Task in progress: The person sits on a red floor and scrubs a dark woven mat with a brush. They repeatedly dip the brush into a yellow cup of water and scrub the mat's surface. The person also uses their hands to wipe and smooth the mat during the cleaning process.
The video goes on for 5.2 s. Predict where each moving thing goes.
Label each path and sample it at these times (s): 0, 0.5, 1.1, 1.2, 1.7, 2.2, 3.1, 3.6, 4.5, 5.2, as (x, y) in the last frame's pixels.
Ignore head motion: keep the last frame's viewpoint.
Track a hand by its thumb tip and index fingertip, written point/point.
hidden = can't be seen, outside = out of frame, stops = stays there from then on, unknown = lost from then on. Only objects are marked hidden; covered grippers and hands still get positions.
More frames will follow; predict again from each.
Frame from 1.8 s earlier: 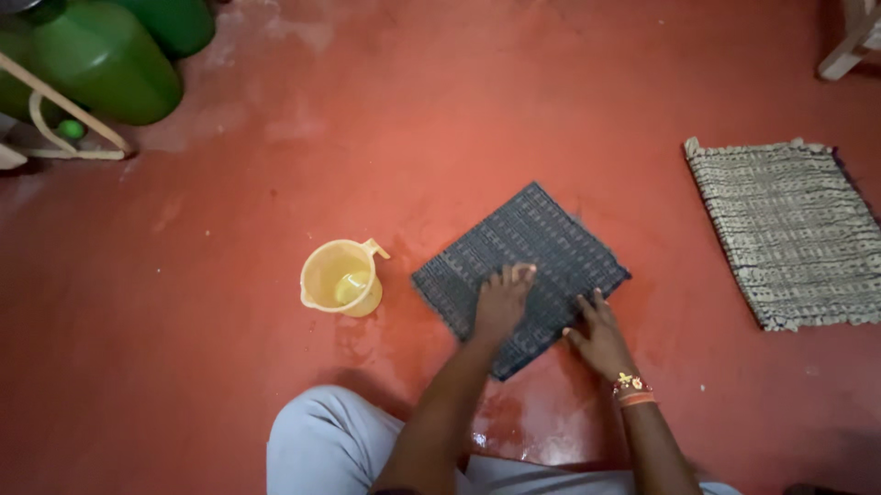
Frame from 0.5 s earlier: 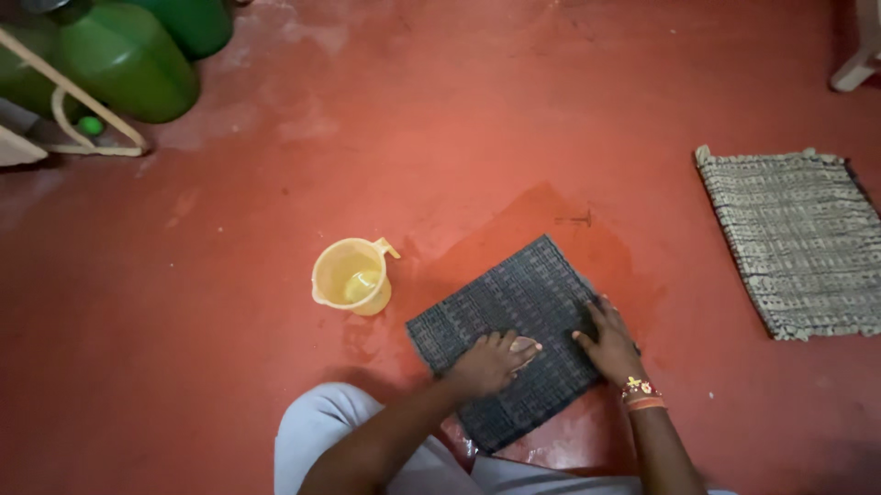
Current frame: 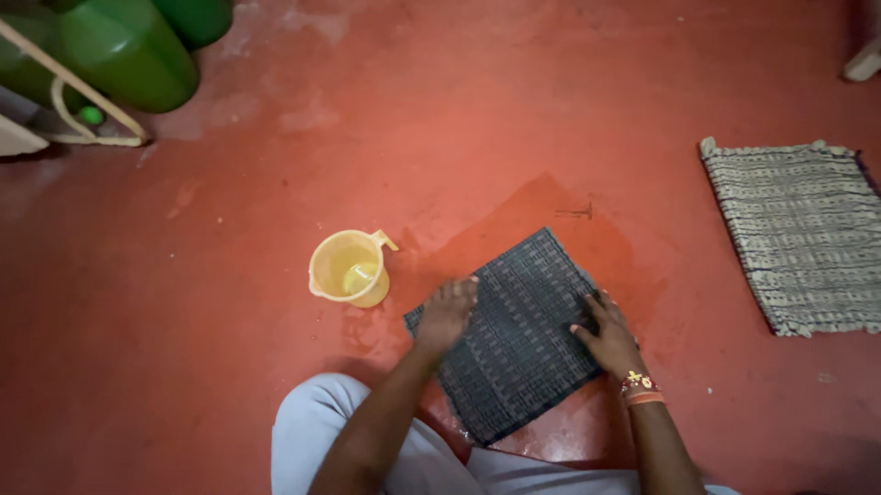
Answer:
oval wooden scrub brush: (457, 294) (481, 308) (502, 305) (471, 287) (515, 308) (541, 345) (538, 228) (589, 313) (556, 318) (527, 378)
left hand: (472, 306)/(472, 278) (494, 329)/(498, 291) (518, 313)/(523, 300) (483, 306)/(486, 273) (520, 328)/(533, 303) (540, 368)/(558, 337) (552, 240)/(547, 210) (598, 328)/(608, 298) (557, 341)/(572, 307) (526, 403)/(547, 369)
right hand: (574, 327)/(588, 294) (572, 330)/(587, 296) (573, 327)/(588, 293) (570, 328)/(588, 293) (550, 341)/(575, 293) (576, 326)/(593, 290) (598, 311)/(622, 281) (623, 305)/(653, 276) (588, 328)/(613, 288) (585, 332)/(606, 292)

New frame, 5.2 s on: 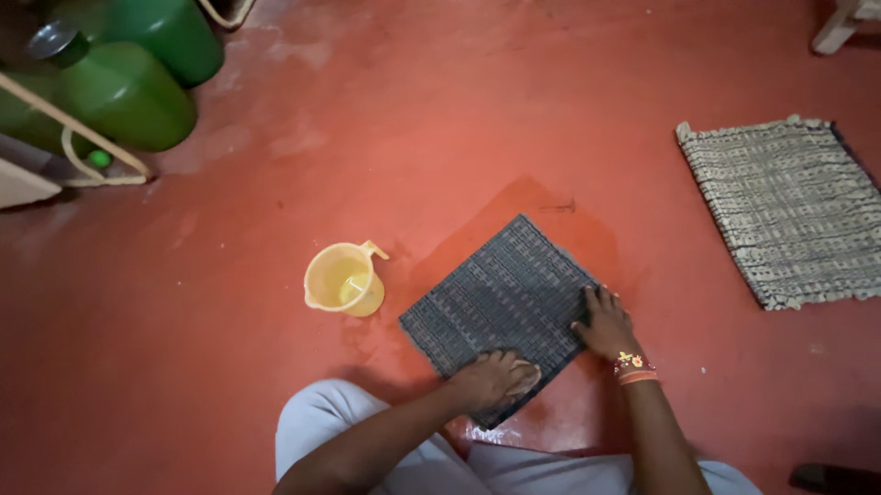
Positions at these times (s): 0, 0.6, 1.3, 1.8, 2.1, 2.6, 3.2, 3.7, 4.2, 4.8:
oval wooden scrub brush: (516, 377) (508, 380) (460, 375) (415, 369) (443, 419) (421, 400) (476, 370) (566, 308) (582, 310) (544, 304)
left hand: (517, 401)/(535, 366) (502, 404)/(510, 366) (444, 303)/(423, 261) (432, 285)/(413, 250) (437, 285)/(417, 250) (437, 289)/(407, 248) (460, 308)/(445, 262) (464, 313)/(450, 264) (470, 325)/(456, 268) (473, 334)/(461, 271)
right hand: (573, 326)/(590, 285) (565, 329)/(582, 286) (469, 391)/(452, 354) (410, 376)/(402, 350) (447, 426)/(432, 391) (425, 415)/(412, 390) (472, 354)/(470, 353) (558, 324)/(567, 287) (573, 316)/(584, 290) (539, 312)/(542, 295)

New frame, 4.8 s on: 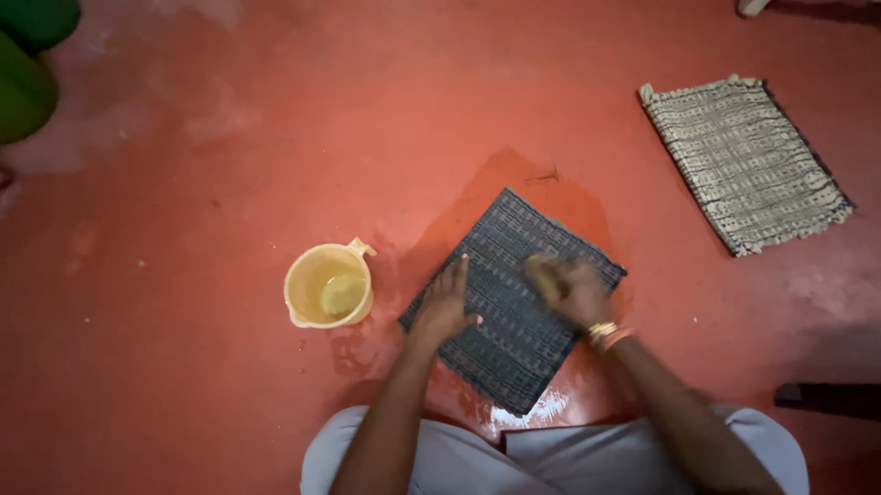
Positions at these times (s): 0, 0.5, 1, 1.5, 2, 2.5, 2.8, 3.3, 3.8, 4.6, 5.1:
oval wooden scrub brush: (546, 279) (486, 315) (569, 255) (516, 211) (513, 191) (476, 257) (472, 294) (482, 298) (511, 262) (468, 345) (473, 332)
left hand: (479, 321)/(459, 255) (477, 309)/(458, 255) (478, 322)/(456, 255) (477, 341)/(447, 274) (477, 341)/(444, 278) (445, 272)/(414, 237) (450, 270)/(420, 233) (462, 286)/(438, 244) (473, 286)/(443, 246) (474, 295)/(445, 250) (471, 294)/(443, 251)
right hand: (544, 289)/(543, 270) (481, 328)/(473, 304) (561, 263)/(575, 236) (506, 230)/(513, 199) (505, 210)/(509, 179) (477, 266)/(478, 262) (473, 290)/(480, 278) (480, 305)/(487, 283) (504, 260)/(513, 280) (470, 350)/(463, 333) (476, 350)/(464, 315)

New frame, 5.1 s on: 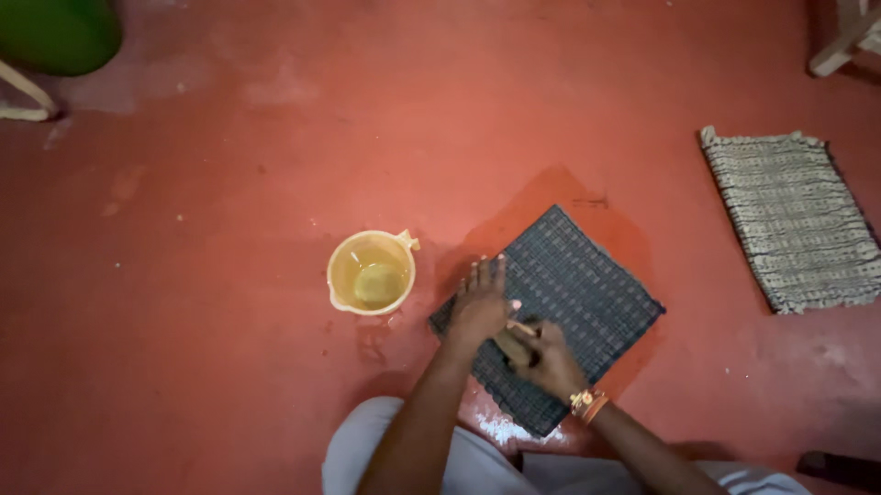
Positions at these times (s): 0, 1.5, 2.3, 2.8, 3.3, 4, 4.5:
oval wooden scrub brush: (515, 344) (565, 306) (551, 365) (559, 356) (610, 301) (560, 300) (542, 319)
right hand: (514, 362)/(509, 324) (561, 318)/(559, 284) (550, 388)/(545, 345) (565, 368)/(565, 346) (594, 316)/(617, 287) (549, 316)/(566, 284) (540, 337)/(541, 303)

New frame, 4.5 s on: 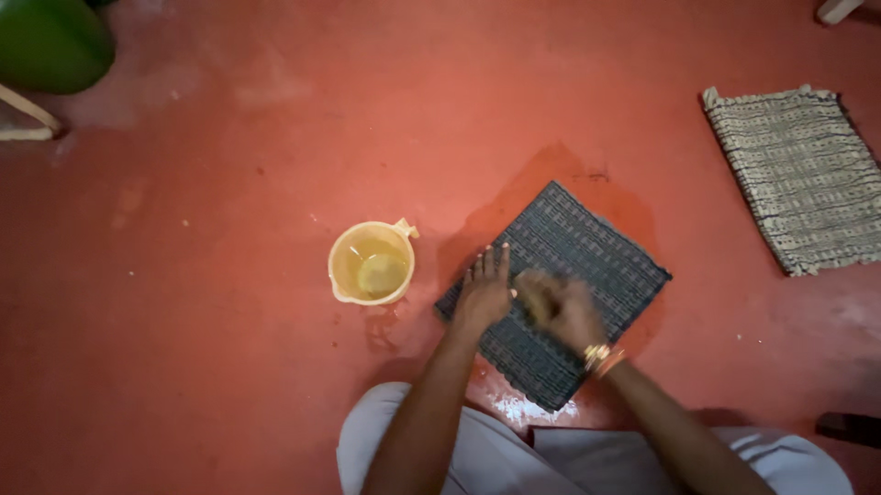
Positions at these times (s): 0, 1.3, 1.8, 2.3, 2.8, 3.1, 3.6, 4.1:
oval wooden scrub brush: (535, 297) (570, 337) (578, 332) (574, 303) (563, 318) (563, 320) (607, 282) (616, 274)
left hand: (515, 291)/(503, 244) (583, 366)/(599, 319) (610, 355)/(592, 301) (598, 301)/(562, 281) (545, 347)/(527, 295) (539, 305)/(516, 256) stops
right hand: (535, 315)/(534, 281) (662, 289)/(676, 267) (649, 287)/(651, 267) (636, 289)/(639, 269) (581, 334)/(564, 299) (557, 365)/(544, 312) (605, 305)/(618, 275) (603, 291)/(625, 256)

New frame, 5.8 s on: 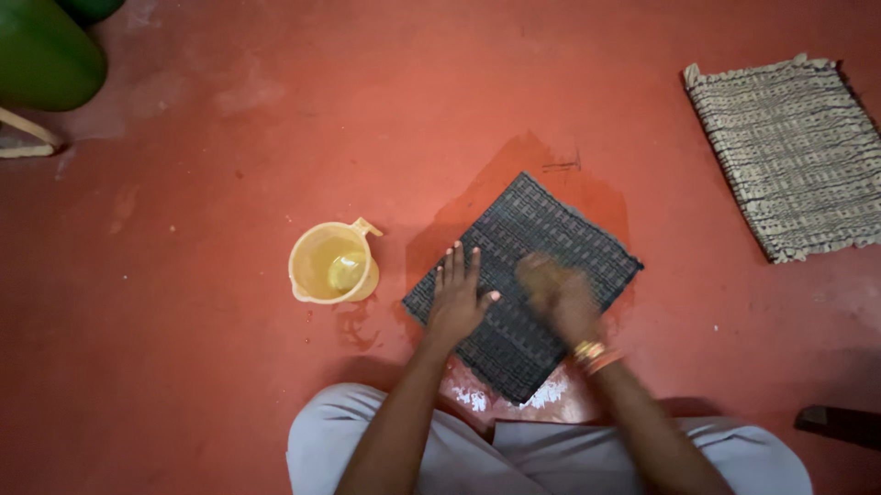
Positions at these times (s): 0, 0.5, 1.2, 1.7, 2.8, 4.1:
oval wooden scrub brush: (538, 279) (496, 315) (519, 285) (622, 251) (639, 252) (494, 359)
right hand: (535, 286)/(524, 274) (496, 325)/(488, 291) (509, 313)/(511, 271) (599, 269)/(625, 234) (623, 264)/(652, 236) (497, 375)/(489, 343)

